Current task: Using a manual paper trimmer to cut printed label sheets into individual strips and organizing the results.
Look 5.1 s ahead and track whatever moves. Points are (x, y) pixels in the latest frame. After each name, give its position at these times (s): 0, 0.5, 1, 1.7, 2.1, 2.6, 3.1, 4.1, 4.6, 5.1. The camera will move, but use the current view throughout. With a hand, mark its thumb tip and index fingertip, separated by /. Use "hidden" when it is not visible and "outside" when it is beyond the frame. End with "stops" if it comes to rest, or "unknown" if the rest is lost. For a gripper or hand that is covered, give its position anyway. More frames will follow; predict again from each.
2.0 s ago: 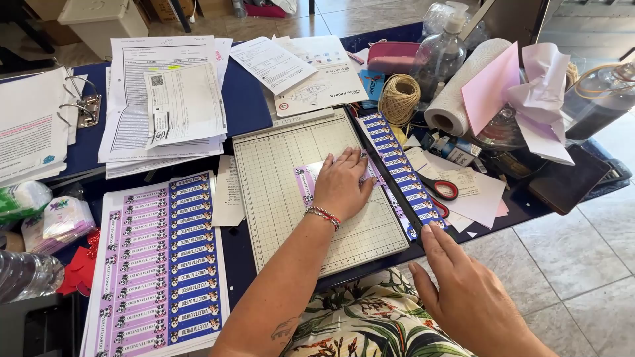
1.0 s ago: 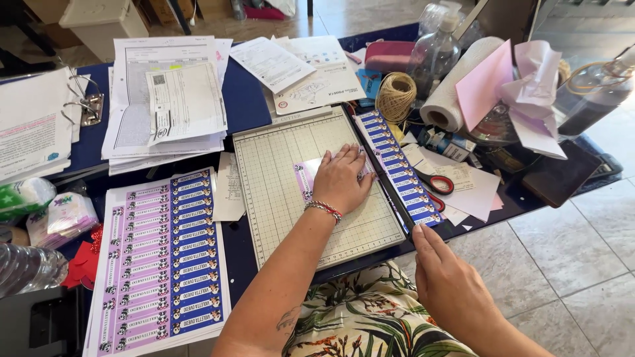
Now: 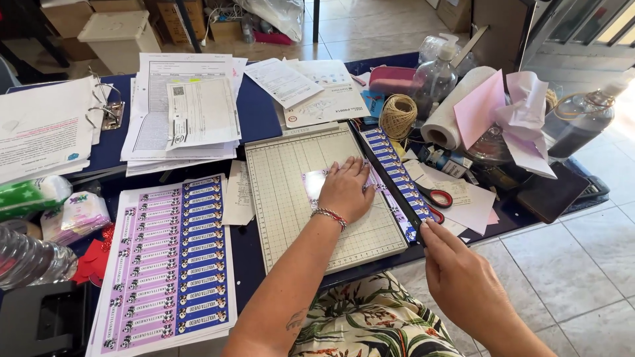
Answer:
black paper trimmer blade arm: (397, 198) (396, 198) (394, 203) (405, 198) (400, 195) (399, 198) (413, 180) (414, 187) (419, 188) (410, 200)
purple panda label sheet piece: (340, 183) (339, 183) (339, 183) (348, 179) (349, 180) (347, 180) (336, 174) (338, 196) (344, 195) (346, 191)
left hand: (376, 184)/(369, 163) (376, 184)/(369, 163) (375, 186)/(369, 165) (358, 178)/(354, 161) (371, 187)/(362, 163) (372, 187)/(361, 163) (370, 150)/(379, 163) (382, 172)/(386, 171) (334, 163)/(339, 151) (359, 197)/(362, 185)
right hand: (428, 255)/(423, 225) (426, 257)/(422, 228) (423, 265)/(418, 235) (429, 252)/(423, 222) (425, 252)/(423, 219) (424, 256)/(420, 224) (446, 223)/(453, 187) (439, 232)/(446, 193) (439, 227)/(457, 179) (393, 194)/(388, 162)

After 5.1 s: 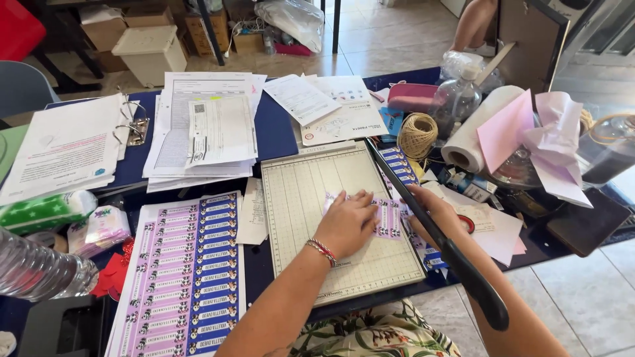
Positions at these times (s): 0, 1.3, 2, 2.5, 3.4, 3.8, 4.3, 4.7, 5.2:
black paper trimmer blade arm: (431, 226) (417, 221) (416, 225) (417, 225) (415, 224) (415, 225) (414, 231) (420, 231) (420, 228)
left hand: (376, 221)/(380, 209) (388, 213)/(382, 193) (389, 211)/(382, 191) (389, 209)/(382, 191) (387, 210)/(384, 192) (387, 210)/(384, 192) (387, 211)/(384, 194) stops
right hand: (413, 219)/(408, 185) (423, 313)/(447, 252) (433, 294)/(441, 259) (435, 293)/(439, 261) (437, 293)/(439, 259) (434, 292)/(439, 259) (440, 301)/(435, 267) (446, 290)/(443, 257) (438, 288)/(441, 260)

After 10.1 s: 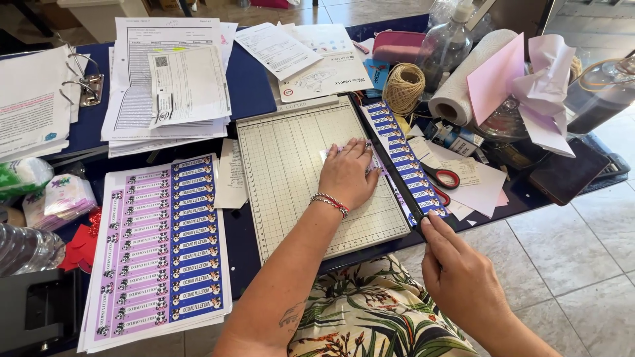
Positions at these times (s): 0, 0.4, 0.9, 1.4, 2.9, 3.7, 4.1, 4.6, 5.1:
black paper trimmer blade arm: (400, 187) (401, 190) (407, 188) (403, 184) (402, 193) (435, 169) (438, 156) (447, 156) (432, 176)
thin white paper offcuts: hidden hidden hidden hidden hidden hidden (383, 138) (312, 123) (247, 110)
left hand: (380, 169)/(371, 148) (381, 169)/(371, 148) (378, 170)/(372, 148) (378, 168)/(372, 146) (382, 169)/(372, 147) (366, 157)/(369, 133) (374, 112)/(399, 134) (303, 131)/(293, 97) (344, 154)/(346, 131)
right hand: (430, 254)/(424, 223) (429, 254)/(423, 225) (438, 243)/(430, 215) (434, 241)/(426, 216) (427, 255)/(421, 226) (464, 224)/(482, 181) (478, 199)/(495, 159) (483, 196)/(498, 158) (461, 237)/(474, 200)

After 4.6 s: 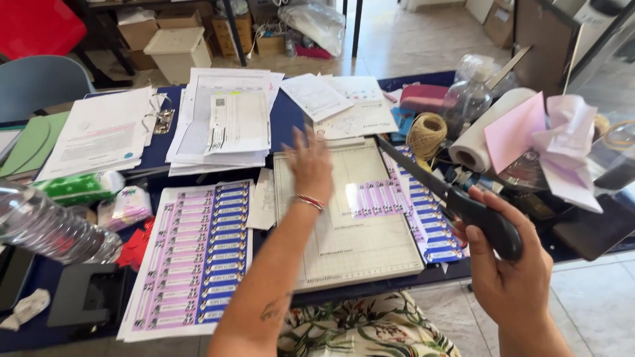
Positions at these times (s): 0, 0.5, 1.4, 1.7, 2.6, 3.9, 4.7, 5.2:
black paper trimmer blade arm: (444, 193) (437, 212) (413, 216) (412, 216) (410, 216) (410, 225) (413, 220) (412, 217)
thin white paper offcuts: (338, 159) (283, 145) stops
left hand: (329, 166)/(323, 136) (364, 188)/(367, 169) (384, 207)/(384, 188) (385, 206)/(384, 187) (385, 207)/(384, 188) (384, 204)/(388, 198) stops
right hand: (475, 230)/(489, 198) (462, 270)/(475, 237) (436, 283)/(438, 251) (435, 283)/(437, 252) (437, 284)/(436, 254) (435, 293)/(433, 263) (438, 283)/(436, 255) (438, 281)/(436, 254)

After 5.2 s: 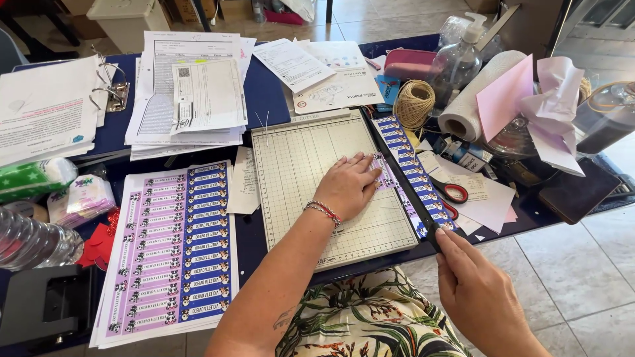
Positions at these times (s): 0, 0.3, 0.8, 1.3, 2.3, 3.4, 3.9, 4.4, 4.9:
black paper trimmer blade arm: (411, 195) (410, 200) (419, 200) (416, 193) (430, 189) (407, 190) stops
left hand: (379, 182)/(382, 170) (379, 182)/(382, 172) (379, 183)/(380, 167) (383, 178)/(380, 157) (287, 137)/(299, 114) (382, 182)/(375, 164) stops
right hand: (440, 261)/(438, 232) (436, 265)/(435, 238) (448, 256)/(448, 227) (444, 254)/(445, 224) (464, 233)/(465, 211) (430, 262)/(438, 224) (432, 262)/(438, 225) (437, 260)/(438, 225) (438, 261)/(438, 227)

